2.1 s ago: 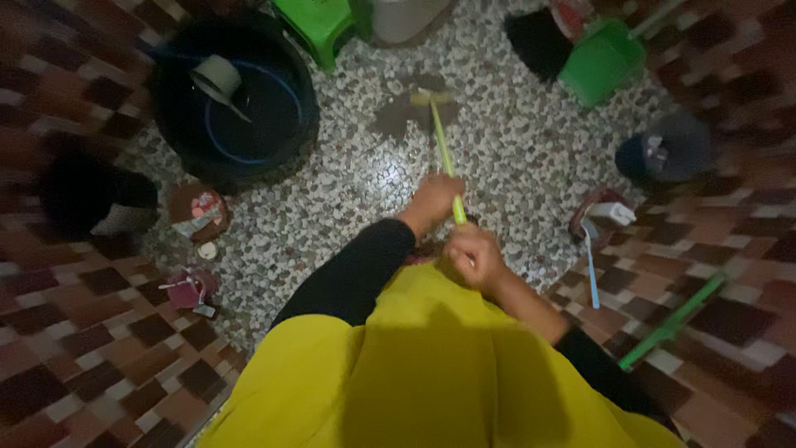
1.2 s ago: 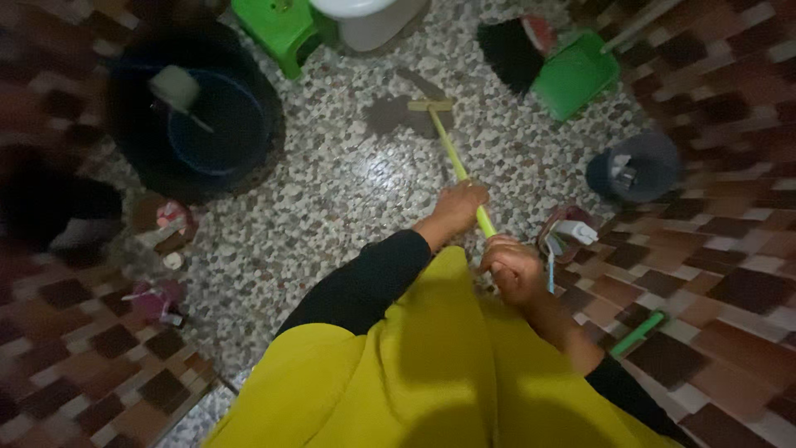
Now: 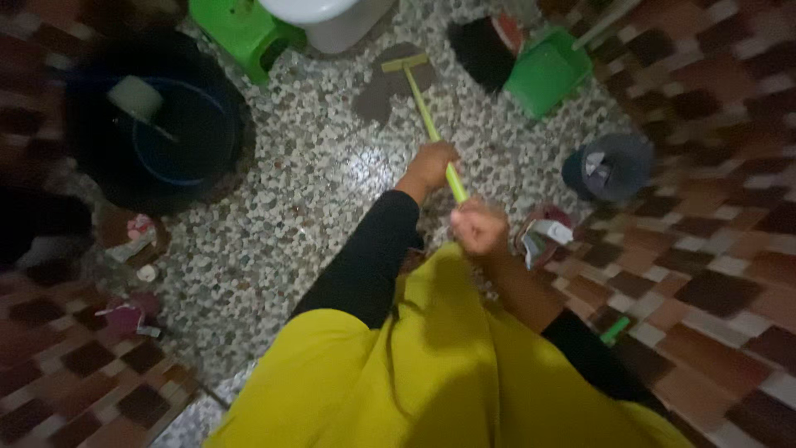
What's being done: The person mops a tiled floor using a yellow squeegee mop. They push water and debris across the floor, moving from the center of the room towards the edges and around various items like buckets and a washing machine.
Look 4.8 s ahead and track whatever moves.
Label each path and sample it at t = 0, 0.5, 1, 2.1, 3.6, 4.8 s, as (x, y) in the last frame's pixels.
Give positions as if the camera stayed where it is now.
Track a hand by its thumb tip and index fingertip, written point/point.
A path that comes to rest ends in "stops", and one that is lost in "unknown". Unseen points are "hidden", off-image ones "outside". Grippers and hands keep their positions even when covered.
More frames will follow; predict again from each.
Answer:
yellow long-handled floor mop: (425, 117) (404, 138) (377, 166) (302, 160) (347, 199) (437, 138)
left hand: (454, 166)/(456, 161) (447, 182)/(442, 182) (439, 202)/(428, 198) (358, 203)/(353, 199) (397, 254)/(387, 245) (457, 201)/(455, 195)
right hand: (456, 213)/(461, 226) (464, 228)/(467, 246) (469, 255)/(459, 260) (333, 263)/(343, 270) (352, 317)/(357, 326) (447, 250)/(451, 258)

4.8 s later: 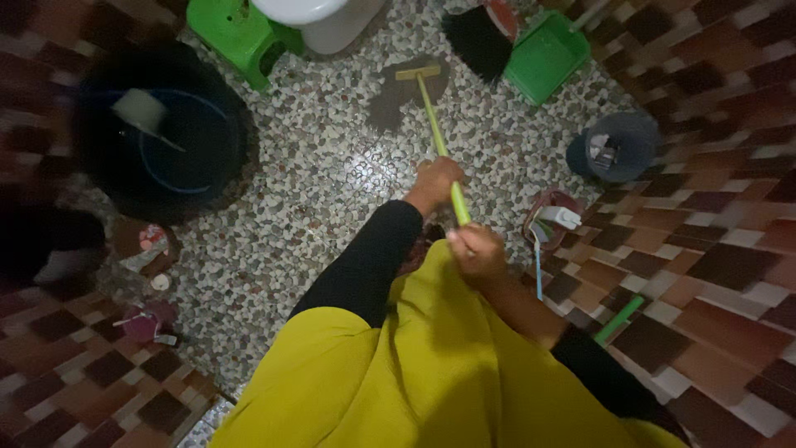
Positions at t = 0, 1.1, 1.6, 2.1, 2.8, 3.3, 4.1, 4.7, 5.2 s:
yellow long-handled floor mop: (435, 127) (493, 140) (485, 159) (453, 165) (415, 206) (401, 239) (380, 221) (368, 229) (367, 174)
left hand: (459, 191)/(458, 185) (511, 201)/(513, 194) (522, 206)/(512, 201) (487, 203)/(478, 196) (453, 237)/(449, 231) (437, 270)/(429, 263) (412, 254)/(411, 248) (420, 250)/(409, 243) (404, 211)/(404, 206)
right hand: (451, 233)/(456, 242) (524, 238)/(532, 257) (549, 231)/(536, 244) (487, 238)/(481, 250) (458, 300)/(450, 305) (415, 350)/(417, 358) (371, 335)/(379, 338) (398, 308)/(400, 319) (383, 269)/(387, 275)

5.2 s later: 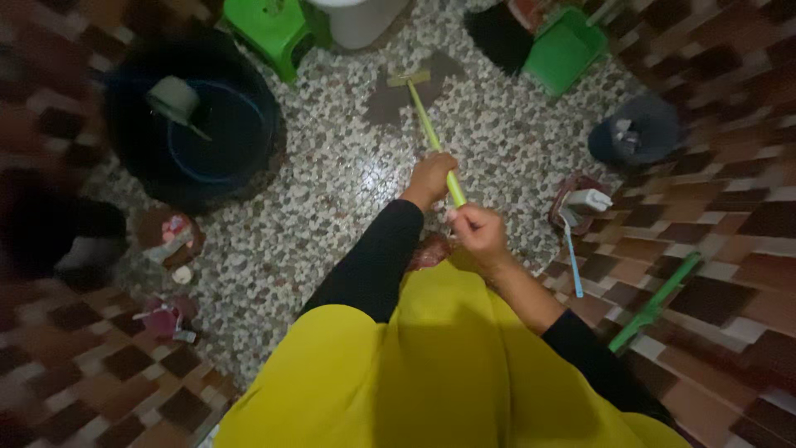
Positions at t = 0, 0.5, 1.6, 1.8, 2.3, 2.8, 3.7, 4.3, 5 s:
yellow long-handled floor mop: (428, 128) (412, 155) (362, 184) (357, 180) (356, 207) (342, 185) (351, 234) (337, 254) (295, 278)
left hand: (456, 174)/(455, 170) (447, 209)/(439, 206) (421, 218)/(414, 215) (411, 205)/(405, 206) (411, 231)/(404, 230) (397, 212)/(392, 213) (404, 241)/(397, 244) (389, 252)/(386, 247) (361, 274)/(353, 276)
right hand: (454, 213)/(456, 222) (436, 261)/(448, 271) (423, 258)/(432, 270) (412, 250)/(418, 260) (416, 280)/(423, 289) (404, 259)/(415, 268) (410, 309)/(424, 308) (403, 294)/(416, 304) (355, 335)/(371, 344)

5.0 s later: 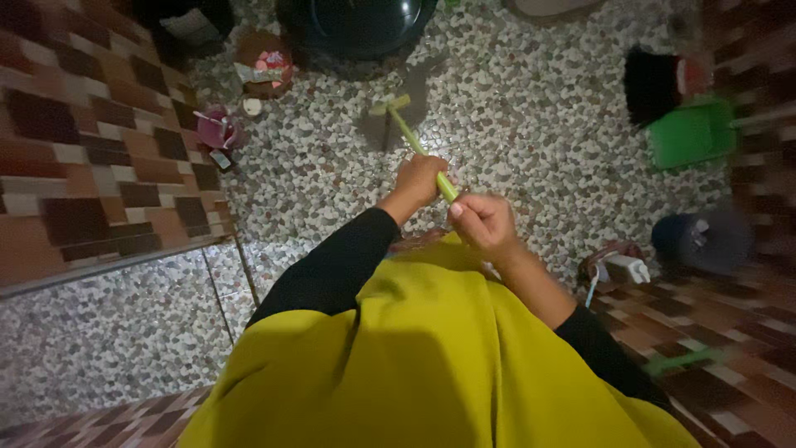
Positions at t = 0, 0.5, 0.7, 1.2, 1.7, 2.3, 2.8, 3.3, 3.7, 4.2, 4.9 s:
yellow long-handled floor mop: (413, 141) (384, 122) (368, 135) (349, 127) (328, 153) (364, 156) (405, 152) (434, 144) (451, 160) (498, 142) (568, 120)
left hand: (450, 181)/(441, 179) (415, 167)/(414, 168) (409, 179)/(404, 181) (389, 167)/(385, 172) (382, 188)/(374, 189) (407, 200)/(401, 200) (440, 211)/(430, 199) (456, 206)/(452, 195) (462, 214)/(454, 207) (490, 194)/(482, 188) (536, 181)/(533, 175)
right hand: (455, 208)/(457, 227) (406, 212)/(411, 223) (395, 220)/(402, 231) (379, 212)/(382, 220) (364, 230)/(370, 238) (368, 239)/(377, 249) (396, 228)/(406, 240) (426, 229)/(431, 241) (407, 268)/(416, 253) (465, 212)/(476, 228) (535, 189)/(546, 207)

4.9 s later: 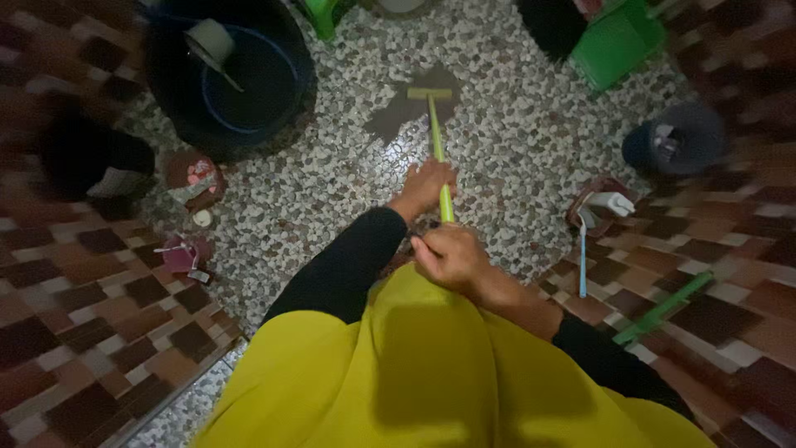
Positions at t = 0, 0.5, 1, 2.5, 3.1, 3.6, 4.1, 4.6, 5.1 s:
yellow long-handled floor mop: (438, 142) (482, 138) (516, 131) (410, 155) (358, 183) (337, 196) (309, 225) (286, 260) (276, 261)
left hand: (453, 193)/(448, 188) (483, 196)/(487, 185) (516, 191)/(511, 186) (449, 198)/(441, 198) (403, 218)/(399, 218) (387, 225)/(384, 224) (355, 252)/(355, 251) (349, 277)/(345, 266) (346, 259)/(343, 257)
right hand: (415, 243)/(434, 254) (456, 232)/(475, 247) (489, 213)/(510, 229) (448, 256)/(461, 261) (376, 279)/(387, 286) (364, 287)/(373, 296) (321, 327)/(332, 330) (315, 362)/(325, 363) (288, 386)/(304, 372)

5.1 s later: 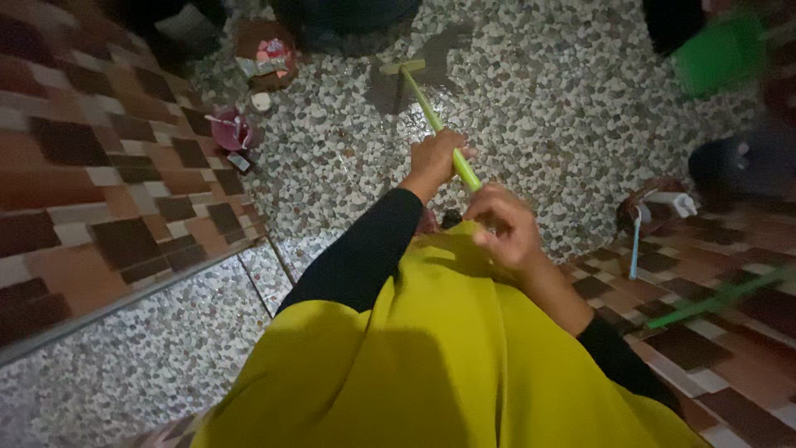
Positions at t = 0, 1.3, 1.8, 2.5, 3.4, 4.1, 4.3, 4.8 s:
yellow long-handled floor mop: (430, 115) (417, 142) (410, 157) (374, 174) (309, 204) (260, 233) (261, 230) (246, 263)
left hand: (466, 153)/(462, 151) (459, 173)/(456, 174) (456, 173)/(451, 179) (422, 185)/(416, 185) (376, 213)/(375, 212) (338, 226)/(335, 230) (335, 225)/(331, 227) (323, 244)/(319, 248)
right hand: (468, 222)/(475, 217) (490, 215)/(500, 221) (484, 220)/(499, 226) (442, 252)/(456, 251) (368, 282)/(380, 285) (310, 312)/(324, 312) (309, 303)/(321, 304) (285, 352)/(303, 348)

